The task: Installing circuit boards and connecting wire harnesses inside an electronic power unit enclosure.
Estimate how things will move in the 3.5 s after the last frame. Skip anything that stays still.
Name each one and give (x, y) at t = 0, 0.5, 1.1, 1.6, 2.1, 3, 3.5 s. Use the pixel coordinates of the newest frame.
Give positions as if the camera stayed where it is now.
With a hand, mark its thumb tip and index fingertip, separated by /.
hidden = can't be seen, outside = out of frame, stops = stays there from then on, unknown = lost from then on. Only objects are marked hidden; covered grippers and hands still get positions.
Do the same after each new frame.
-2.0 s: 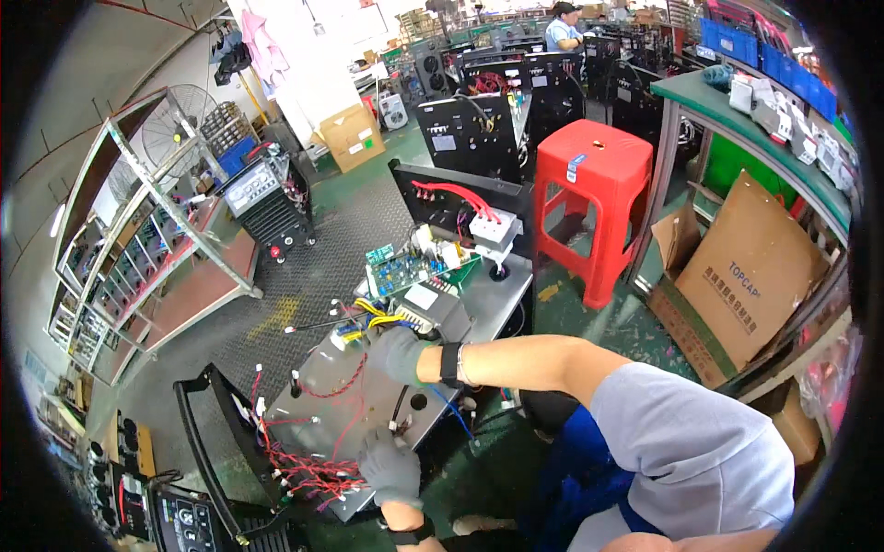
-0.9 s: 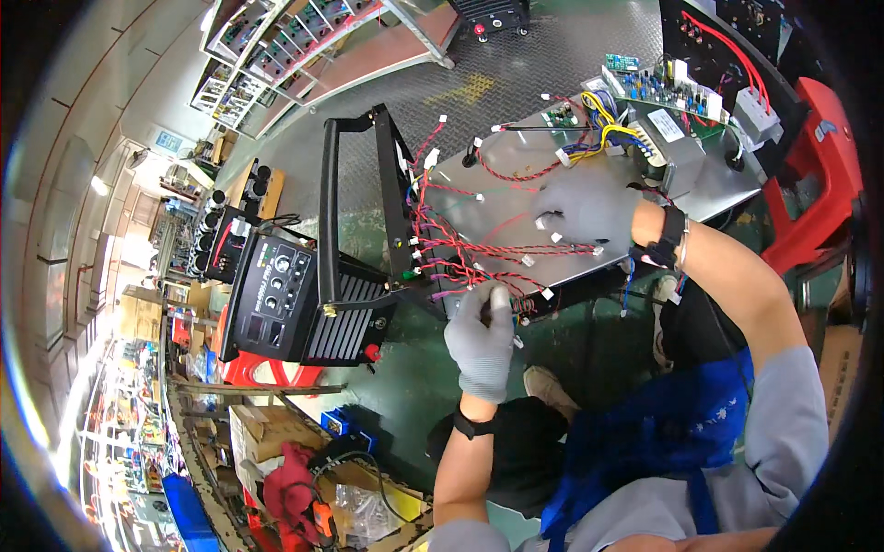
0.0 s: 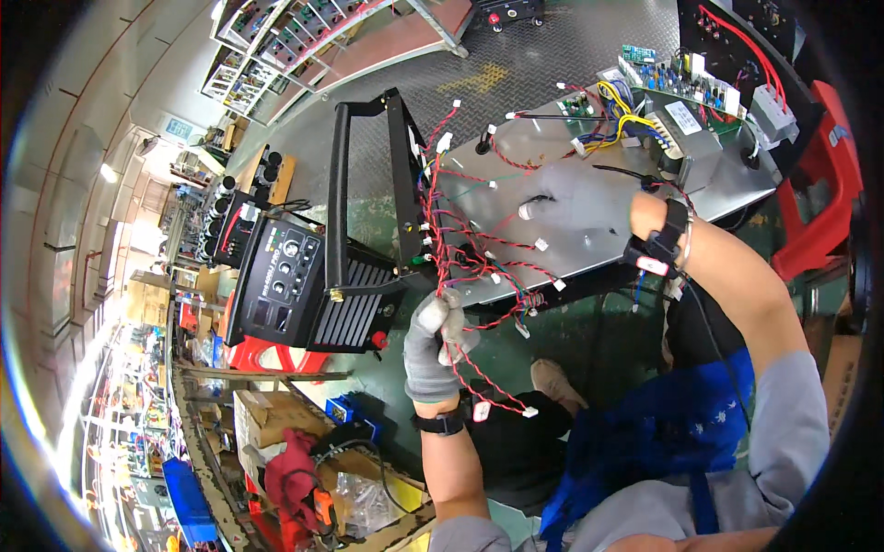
left hand: (432, 306)/(451, 301) (488, 307)/(496, 305) (491, 317)/(502, 313) (485, 282)/(505, 279) (476, 289)/(491, 288) (465, 290)/(488, 289) (501, 286)/(507, 280)
right hand: (529, 213)/(531, 213) (527, 244)/(534, 235) (553, 213)/(553, 205) (508, 320)/(527, 307) (506, 280)/(519, 261) (547, 257)/(551, 245) (536, 258)/(544, 257)

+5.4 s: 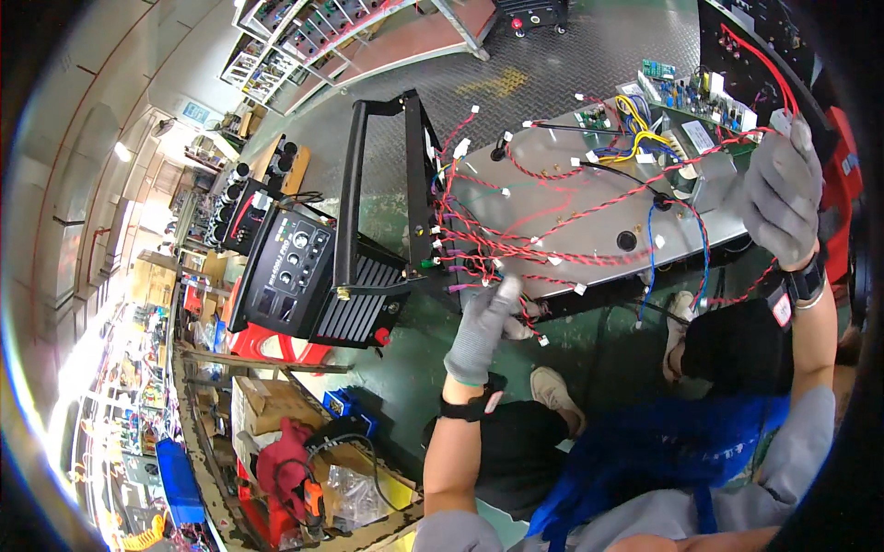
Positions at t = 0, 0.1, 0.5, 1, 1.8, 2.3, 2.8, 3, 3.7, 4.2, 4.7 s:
red wire harness with white connectors: (497, 254) (496, 249) (478, 235) (480, 236) (503, 261) (530, 281) (469, 235) (473, 233) (470, 241) (498, 257) (470, 266)
left hand: (509, 281)/(522, 297) (510, 283)/(499, 285) (479, 244)/(498, 220) (514, 219)/(528, 232) (496, 323)/(477, 300) (473, 277)/(499, 216) (500, 253)/(503, 235) (510, 262)/(512, 253) (499, 274)/(494, 263) (484, 259)/(477, 241) (485, 267)/(483, 243)
right hand: (785, 128)/(793, 172) (786, 108)/(800, 167) (772, 105)/(782, 144) (781, 148)/(768, 149) (797, 199)/(775, 197) (650, 476)/(673, 461) (624, 478)/(647, 457) (630, 473)/(653, 448) (637, 472)/(658, 447) (637, 455)/(647, 434) (676, 204)/(670, 188)

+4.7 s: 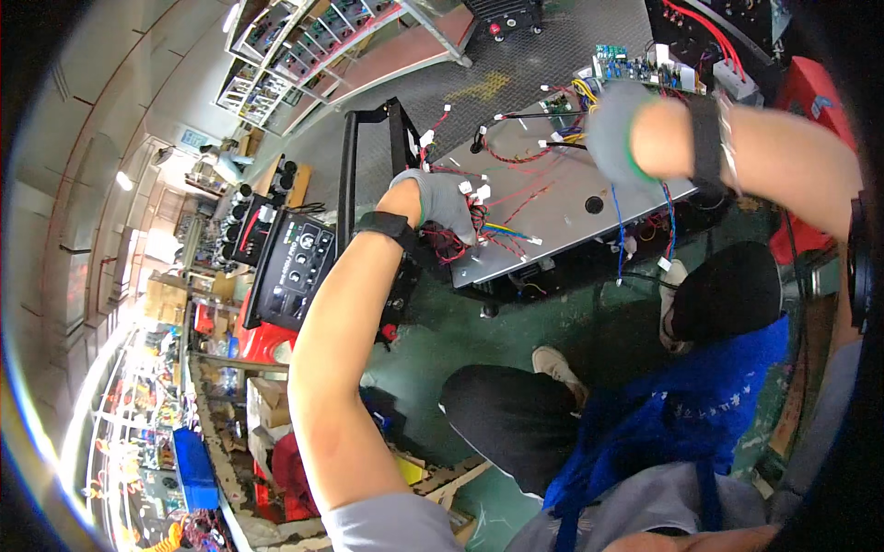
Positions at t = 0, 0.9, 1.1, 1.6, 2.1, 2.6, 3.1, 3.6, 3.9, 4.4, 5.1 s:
left hand: (470, 240)/(468, 222) (488, 277)/(484, 261) (495, 273)/(490, 259) (503, 264)/(502, 258) (509, 270)/(507, 253) (509, 263)/(509, 247) stops
right hand: (631, 162)/(624, 150) (533, 155)/(527, 150) (490, 213)/(494, 205) (478, 215)/(485, 210) (473, 207)/(475, 204) (472, 198)/(463, 184) (479, 175)/(472, 158) (482, 199)/(485, 193) (479, 193)/(473, 186) (481, 172)/(486, 167) (465, 153)/(461, 162)

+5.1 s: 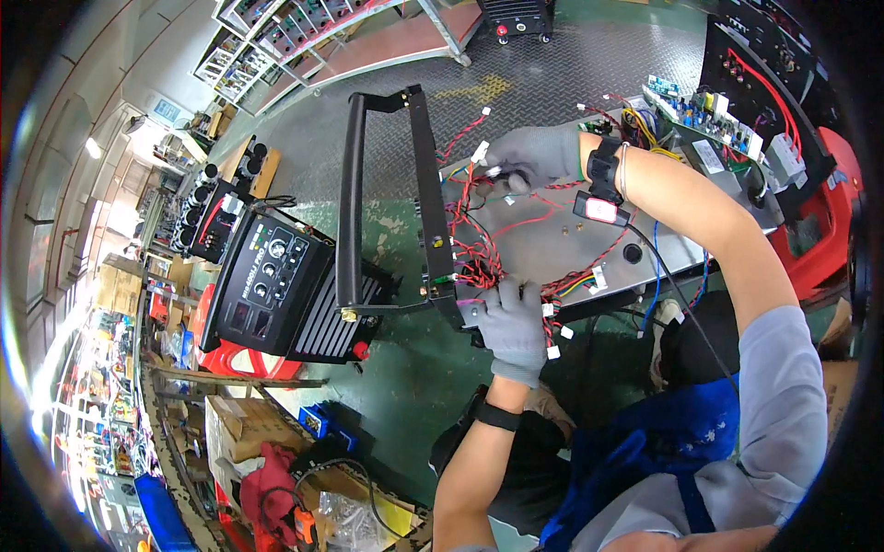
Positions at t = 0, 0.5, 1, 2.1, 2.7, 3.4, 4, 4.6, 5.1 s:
red wire harness with white connectors: (479, 259) (487, 258) (473, 260) (499, 257) (495, 260) (483, 284) (482, 285) (510, 262) (507, 207)
left hand: (530, 299)/(532, 283) (534, 302)/(536, 284) (524, 302)/(526, 286) (542, 276)/(531, 255) (537, 279)/(512, 247) (505, 265)/(499, 258) (505, 260)/(501, 257) (534, 264)/(515, 243) (523, 226)/(477, 188)
right hand: (491, 168)/(483, 178) (493, 197)/(493, 200) (497, 201)/(501, 191) (490, 157)/(492, 152) (529, 255)/(511, 252) (549, 181)/(543, 166) (565, 223)/(558, 215) (504, 186)/(502, 179) (499, 189)/(490, 186)

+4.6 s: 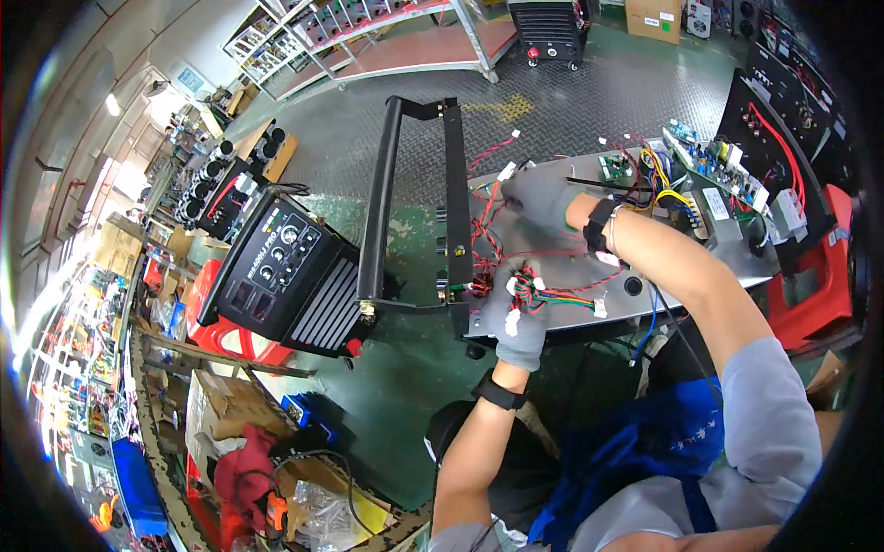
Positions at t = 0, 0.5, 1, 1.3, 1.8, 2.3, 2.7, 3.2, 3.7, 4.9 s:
red wire harness with white connectors: (514, 280) (517, 228) (501, 226) (492, 216) (481, 235) (486, 230) (489, 230) (495, 232) (491, 233) (478, 245)
large green circuit board: (714, 168) (714, 168) (714, 168) (714, 168) (699, 160) (705, 152) (692, 154) (626, 187) (580, 221) (592, 248)
left hand: (537, 285)/(521, 263) (531, 247)/(492, 205) (513, 236)/(498, 212) (512, 224)/(499, 213) (499, 241)/(484, 221) (499, 230)/(493, 221) (504, 236)/(493, 221) (508, 235)/(499, 220) (503, 237)/(499, 235) (495, 249)/(482, 239)
right hand: (517, 207)/(516, 199) (513, 209)/(505, 205) (493, 214)/(479, 210) (490, 226)/(497, 194) (731, 236)/(709, 152) (731, 167)/(726, 151) (707, 167)/(697, 145) (681, 214)/(669, 197) (624, 260)/(621, 252) (518, 197)/(520, 190)

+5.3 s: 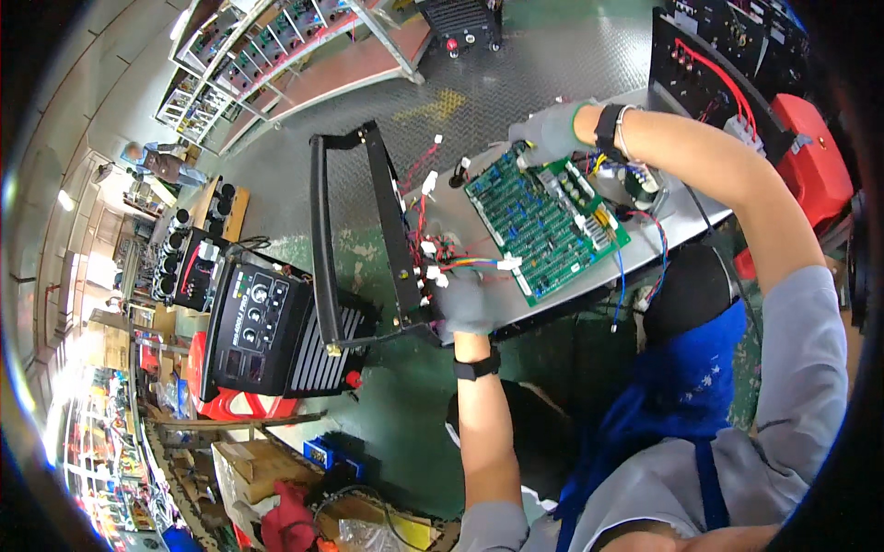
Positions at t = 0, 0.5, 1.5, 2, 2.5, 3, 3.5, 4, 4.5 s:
red wire harness with white connectors: (438, 255) (426, 259) (455, 246) stops
large green circuit board: (543, 224) (514, 235) (494, 242) (494, 243) (492, 242) (499, 236) (504, 241) stops
left hand: (452, 266)/(447, 256) (452, 267)/(443, 248) (473, 274)/(440, 234) (491, 309)/(505, 311) (484, 303)/(497, 306) (493, 307)/(511, 312) (500, 317)/(525, 318) stops
right hand: (528, 170)/(525, 146) (498, 168)/(501, 148) (487, 179)/(493, 163) (491, 179)/(494, 163) (487, 180)/(489, 162) (496, 181)/(499, 160) (500, 186)/(503, 158) (503, 182)/(510, 159) (507, 182)/(515, 159)

